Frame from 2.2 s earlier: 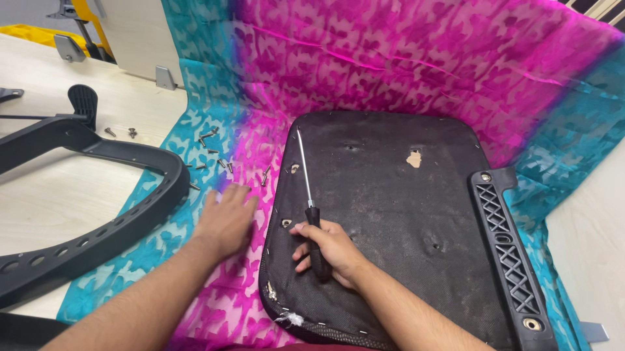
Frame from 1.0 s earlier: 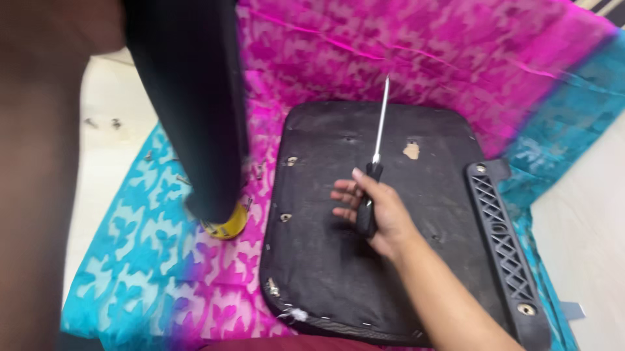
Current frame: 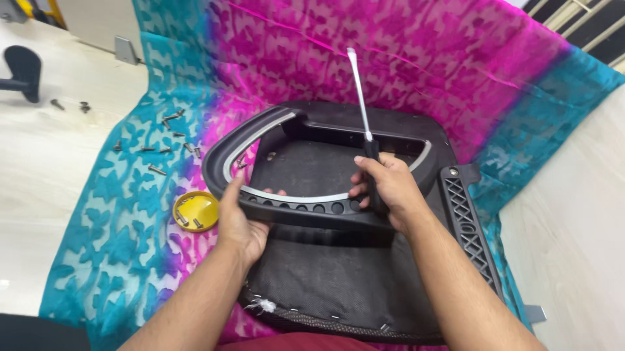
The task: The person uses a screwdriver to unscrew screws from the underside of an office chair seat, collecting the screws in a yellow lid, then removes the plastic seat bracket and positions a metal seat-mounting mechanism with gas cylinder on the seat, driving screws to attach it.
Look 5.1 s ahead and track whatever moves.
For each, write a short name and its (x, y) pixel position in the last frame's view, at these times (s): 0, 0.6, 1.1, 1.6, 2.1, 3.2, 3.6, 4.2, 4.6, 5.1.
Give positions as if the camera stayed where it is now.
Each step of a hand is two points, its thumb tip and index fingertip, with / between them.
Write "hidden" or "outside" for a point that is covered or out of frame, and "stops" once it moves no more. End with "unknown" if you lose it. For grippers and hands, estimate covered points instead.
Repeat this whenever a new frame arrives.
black-handled flathead screwdriver: (370, 142) (366, 151) (392, 138) (423, 143) (454, 149) (395, 165) (370, 190) (421, 171) (436, 157) (426, 164)
black plastic loop armrest: (312, 175) (320, 174) (322, 155) (525, 80) (389, 207) (376, 188) (376, 186) (376, 186) (364, 187) (356, 183)
left hand: (243, 179)/(263, 181) (227, 177)/(257, 188) (228, 144)/(242, 146) (484, 120)/(499, 73) (343, 313)/(371, 273) (346, 290)/(332, 234) (327, 131)/(337, 144) (369, 165)/(362, 176) (320, 226)/(316, 182) (306, 211)/(299, 170)
right hand: (361, 159)/(361, 169) (359, 168)/(359, 180) (383, 161)/(383, 167) outside (437, 165)/(443, 180) (378, 199)/(383, 187) (393, 223)/(375, 206) (431, 153)/(419, 161) (425, 153)/(431, 142) (412, 160)/(420, 148)

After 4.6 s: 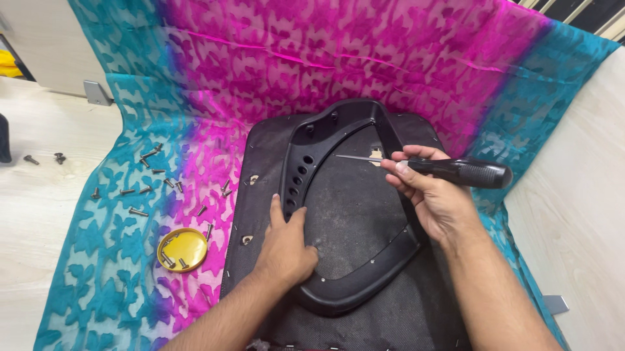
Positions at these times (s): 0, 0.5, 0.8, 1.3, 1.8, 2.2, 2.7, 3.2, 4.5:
black-handled flathead screwdriver: (415, 166) (406, 174) (398, 171) (388, 173) (384, 177) (382, 168) (370, 185) (360, 181) (359, 185)
black plastic loop armrest: (347, 205) (338, 201) (339, 201) (338, 202) (335, 202) (333, 198) stops
left hand: (305, 252)/(297, 205) (289, 239)/(278, 195) (309, 226)/(301, 192) (291, 225)/(271, 189) (290, 219)/(281, 195) (279, 229)/(274, 198) (288, 248)/(271, 206) (292, 248)/(275, 208) (283, 239)/(260, 206)
right hand: (403, 163)/(408, 149) (390, 172)/(398, 158) (379, 170)/(391, 157) (378, 168)/(390, 155) (376, 170)/(388, 159) (370, 163)/(386, 146) (354, 182)/(371, 160) (346, 181)/(363, 160) (346, 185)/(374, 146)

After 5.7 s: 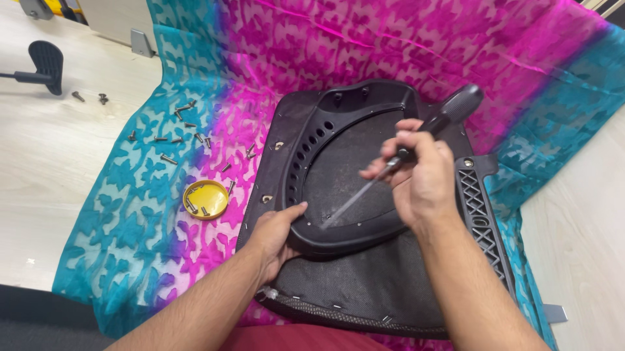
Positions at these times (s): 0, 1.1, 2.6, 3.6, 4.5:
black-handled flathead screwdriver: (400, 158) (410, 206) (120, 187) (289, 197) (241, 130)
black plastic loop armrest: (350, 171) (300, 183) outside outside outside
left hand: (301, 205)/(303, 216) (221, 195)/(234, 206) (104, 242)/(80, 222) (273, 215)/(256, 206) (148, 149)/(139, 130)
right hand: (406, 133)/(404, 128) (374, 176)/(393, 185) (81, 150)/(93, 166) (280, 172)/(284, 178) (272, 141)/(263, 153)

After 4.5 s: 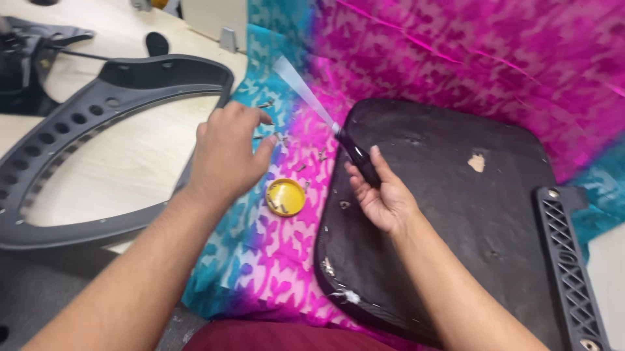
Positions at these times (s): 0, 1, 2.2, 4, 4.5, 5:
black-handled flathead screwdriver: (341, 136) (268, 164) outside outside outside (594, 236)
chair base with gas cylinder and metal mounting mechanism: (24, 63) (24, 63) (9, 55) (479, 180) (472, 185) (448, 178)
left hand: (273, 146)/(268, 128) (165, 175)/(144, 123) outside unknown
right hand: (370, 150)/(357, 160) (259, 176)/(247, 124) outside unknown

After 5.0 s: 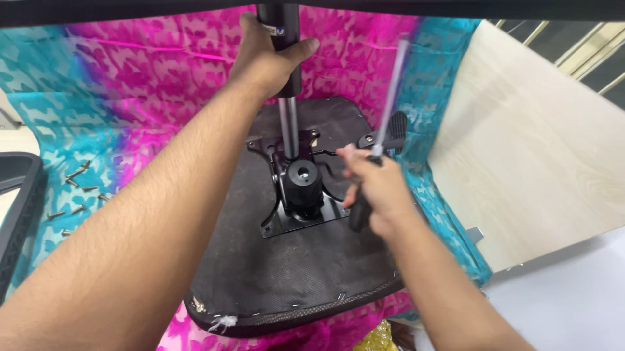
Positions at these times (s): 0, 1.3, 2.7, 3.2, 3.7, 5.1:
black-handled flathead screwdriver: (375, 159) (377, 154) (291, 174) (291, 174) (285, 172) (371, 159)
chair base with gas cylinder and metal mounting mechanism: (295, 161) (296, 155) (263, 155) (260, 160) (267, 162) (281, 154)
left hand: (314, 42)/(266, 24) (304, 92)/(283, 85) (142, 271)/(120, 267) (127, 272)/(120, 265) (131, 249)/(112, 240) (307, 160)/(281, 159)
right hand: (348, 145)/(338, 152) (347, 155)/(348, 157) (274, 191)/(277, 155) (272, 193)/(276, 158) (270, 194)/(273, 158) (352, 159)/(349, 157)

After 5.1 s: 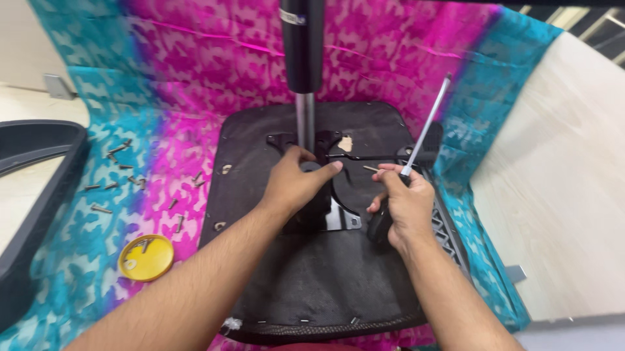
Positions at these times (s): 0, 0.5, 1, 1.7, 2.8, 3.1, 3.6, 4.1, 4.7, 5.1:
black-handled flathead screwdriver: (405, 174) (468, 196) (461, 206) (426, 192) (404, 200) (396, 204) (385, 210) (408, 213) (393, 203) (389, 204)
chair base with gas cylinder and metal mounting mechanism: (308, 156) (310, 159) (335, 160) (326, 163) (331, 165) (331, 164) (326, 166) stops
metal screw: (371, 169) hidden hidden (397, 200) (377, 217) (374, 221) (367, 219) (368, 220) (368, 220) (364, 216)
left hand: (334, 165)/(308, 160) (339, 84)/(329, 90) (351, 84)/(347, 96) (359, 83)/(344, 89) (358, 61)/(340, 90) (359, 64)/(343, 90) (357, 65)/(341, 94) (362, 66)/(342, 92) (358, 68)/(337, 98) (357, 67)/(343, 96)
right hand: (384, 171)/(381, 168) (447, 188)/(444, 186) (438, 199)/(435, 197) (407, 193)/(407, 197) (386, 206)/(383, 209) (382, 215)/(378, 216) (367, 219)/(374, 222) (390, 228)/(390, 229) (366, 208)/(369, 205) (364, 213)/(366, 205)

